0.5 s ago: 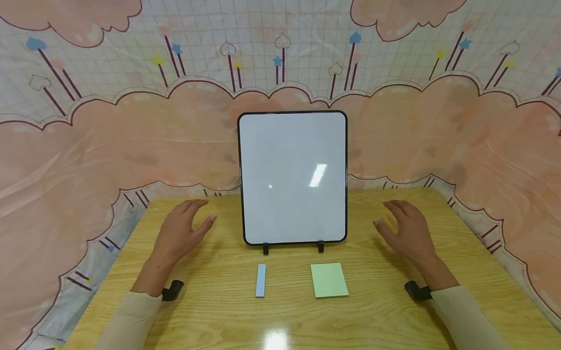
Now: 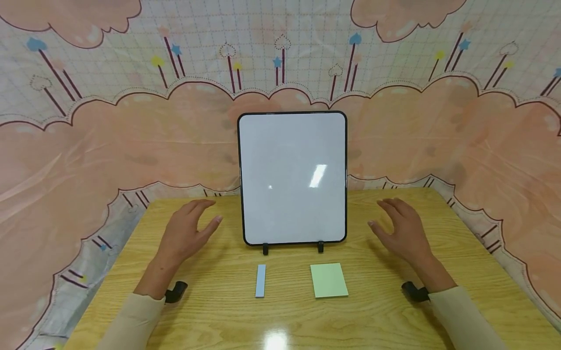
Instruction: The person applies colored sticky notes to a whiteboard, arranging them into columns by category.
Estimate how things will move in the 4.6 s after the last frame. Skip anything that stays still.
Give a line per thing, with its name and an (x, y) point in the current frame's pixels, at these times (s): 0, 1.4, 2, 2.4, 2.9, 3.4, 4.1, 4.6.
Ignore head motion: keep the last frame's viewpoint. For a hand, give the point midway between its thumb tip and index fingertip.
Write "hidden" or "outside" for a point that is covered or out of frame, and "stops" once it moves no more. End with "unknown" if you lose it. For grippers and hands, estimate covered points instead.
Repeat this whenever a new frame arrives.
left hand: (212, 210) (238, 222) (256, 235) (267, 248) (280, 258) (294, 266) (310, 278) (315, 283)
right hand: (369, 213) (350, 221) (344, 228) (338, 237) (331, 247) (325, 258) (321, 271) (319, 279)

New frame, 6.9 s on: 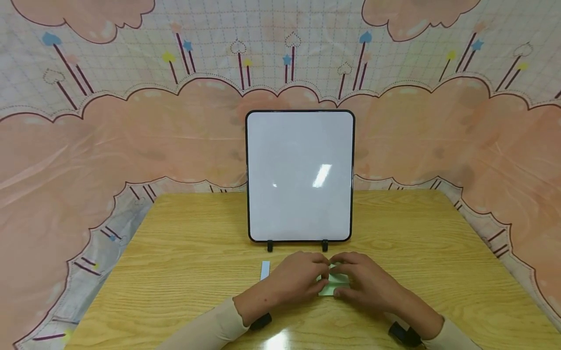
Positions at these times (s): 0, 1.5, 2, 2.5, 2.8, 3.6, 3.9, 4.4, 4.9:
green square sticky note: (336, 277) (334, 268) (332, 266) (332, 263) (331, 262) (331, 260) (332, 259) (331, 257) (330, 254)
left hand: (322, 281) (326, 302) stops
right hand: (324, 282) (326, 273) (326, 271) (326, 266) (325, 265) (325, 263) (326, 262) (326, 261) (325, 256)

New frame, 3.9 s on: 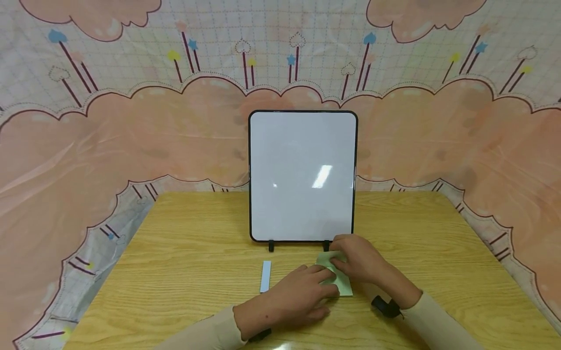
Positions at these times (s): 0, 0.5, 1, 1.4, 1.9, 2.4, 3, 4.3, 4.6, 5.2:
green square sticky note: (331, 259) (331, 257) (330, 254) (328, 247) (330, 239) (328, 229) (330, 219) (328, 198) (328, 193) (329, 178)
right hand: (326, 262) (326, 260) (325, 256) (324, 250) (325, 243) (325, 233) (327, 222) (327, 200) (328, 195) (328, 178)

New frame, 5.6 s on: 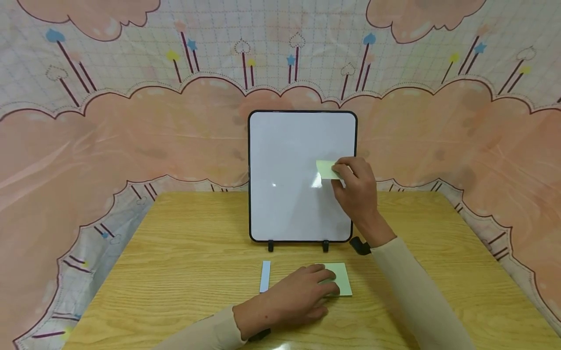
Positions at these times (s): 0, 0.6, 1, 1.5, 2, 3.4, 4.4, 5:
left hand: (327, 299) (326, 299) (326, 300) (326, 300) (326, 299) (326, 299) (332, 277) (326, 233)

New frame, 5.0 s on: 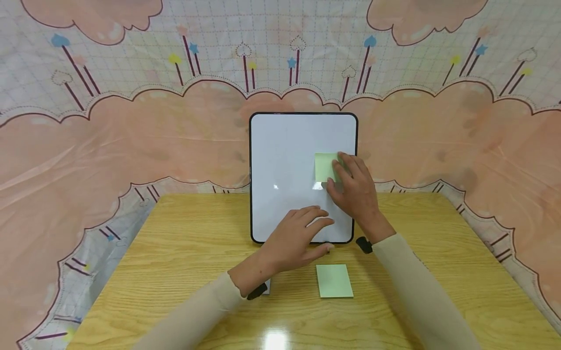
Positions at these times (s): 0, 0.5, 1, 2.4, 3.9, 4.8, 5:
left hand: (327, 235) (326, 209) (328, 191) unknown

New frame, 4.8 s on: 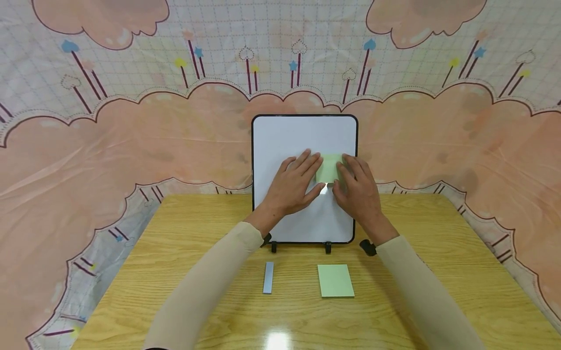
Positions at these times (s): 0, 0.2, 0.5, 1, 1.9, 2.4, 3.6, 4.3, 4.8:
right hand: (331, 172) (331, 172) (332, 173) (333, 176) (334, 190) (335, 195) (330, 212) (328, 219) (329, 228)

